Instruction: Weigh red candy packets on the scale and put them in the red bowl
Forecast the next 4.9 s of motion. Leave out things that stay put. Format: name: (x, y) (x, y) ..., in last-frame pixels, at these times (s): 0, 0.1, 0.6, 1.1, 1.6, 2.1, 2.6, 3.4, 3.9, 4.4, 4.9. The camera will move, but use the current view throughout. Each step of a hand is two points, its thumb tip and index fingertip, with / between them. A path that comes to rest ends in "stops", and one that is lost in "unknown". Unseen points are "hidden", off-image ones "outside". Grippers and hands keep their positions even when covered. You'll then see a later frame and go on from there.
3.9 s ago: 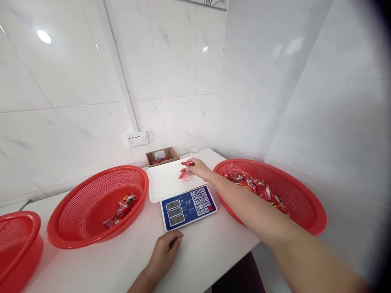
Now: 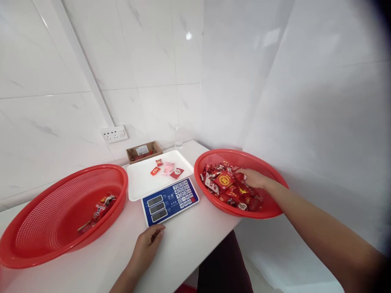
bunch of red candy packets: hidden hidden hidden hidden hidden hidden (163, 180) (156, 184) (155, 184) (153, 179) (157, 180)
right hand: (243, 182)/(233, 173) (241, 178)/(233, 168) (236, 162)/(236, 156) (246, 213)/(233, 189) (247, 201)/(234, 182) unknown

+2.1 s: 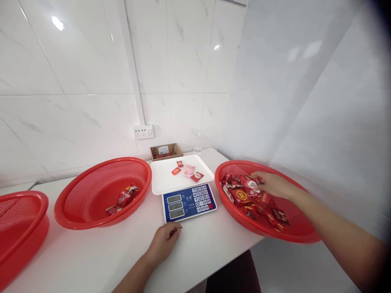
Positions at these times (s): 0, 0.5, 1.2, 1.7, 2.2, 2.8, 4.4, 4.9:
red plastic basket: (20, 232) (20, 232) (20, 232) (20, 232) (20, 232) (20, 232) hidden (108, 182)
bunch of red candy packets: hidden (184, 180) (177, 182) (175, 182) (176, 177) (179, 179) stops

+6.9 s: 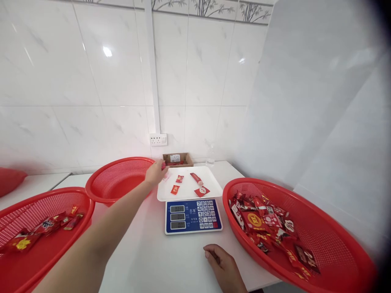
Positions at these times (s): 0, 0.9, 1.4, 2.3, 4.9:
pink candy packet: (166, 173) (141, 178) stops
bunch of red candy packets: (163, 165) (123, 194) stops
left hand: (167, 167)/(164, 167) (205, 183)/(198, 173) (200, 182)/(197, 181) (158, 175)/(158, 170) (203, 259)/(204, 265)
right hand: (206, 251)/(203, 252) (205, 250)/(202, 252) (206, 249)/(203, 251) (206, 251)/(202, 252) (285, 241)/(284, 233)

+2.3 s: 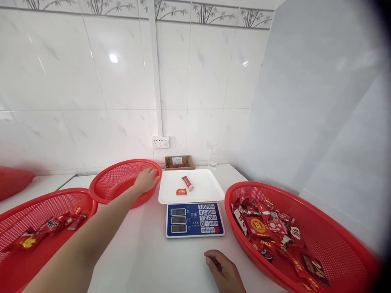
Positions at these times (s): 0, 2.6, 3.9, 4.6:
small orange-red candy packet: hidden hidden (205, 181) (170, 182)
red and yellow candy packet: hidden hidden (211, 171) (189, 178)
dark red candy packet with white label: hidden hidden (213, 183) (194, 190)
left hand: (160, 177)/(160, 172) (204, 265)/(205, 271) (201, 270)/(205, 270) (200, 272)/(205, 271)
right hand: (207, 257)/(203, 258) (291, 249)/(290, 240) (213, 177)/(214, 172) (199, 188)/(196, 175)

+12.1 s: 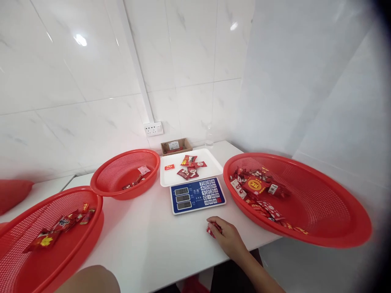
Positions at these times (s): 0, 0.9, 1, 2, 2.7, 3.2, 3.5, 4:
dark red candy packet: (184, 173) (184, 173) (184, 173) (185, 171) (178, 189) (209, 157) (213, 159) (203, 165)
small red and white candy packet: (211, 230) (211, 230) (210, 230) (208, 220) (207, 188) (207, 167) (211, 169) (203, 174)
right hand: (210, 223)/(207, 223) (210, 224)/(207, 223) (209, 224)/(206, 223) (206, 212)/(204, 217) (179, 179)/(178, 188) (212, 154)/(208, 158) (216, 157)/(212, 161) (205, 163)/(205, 159)

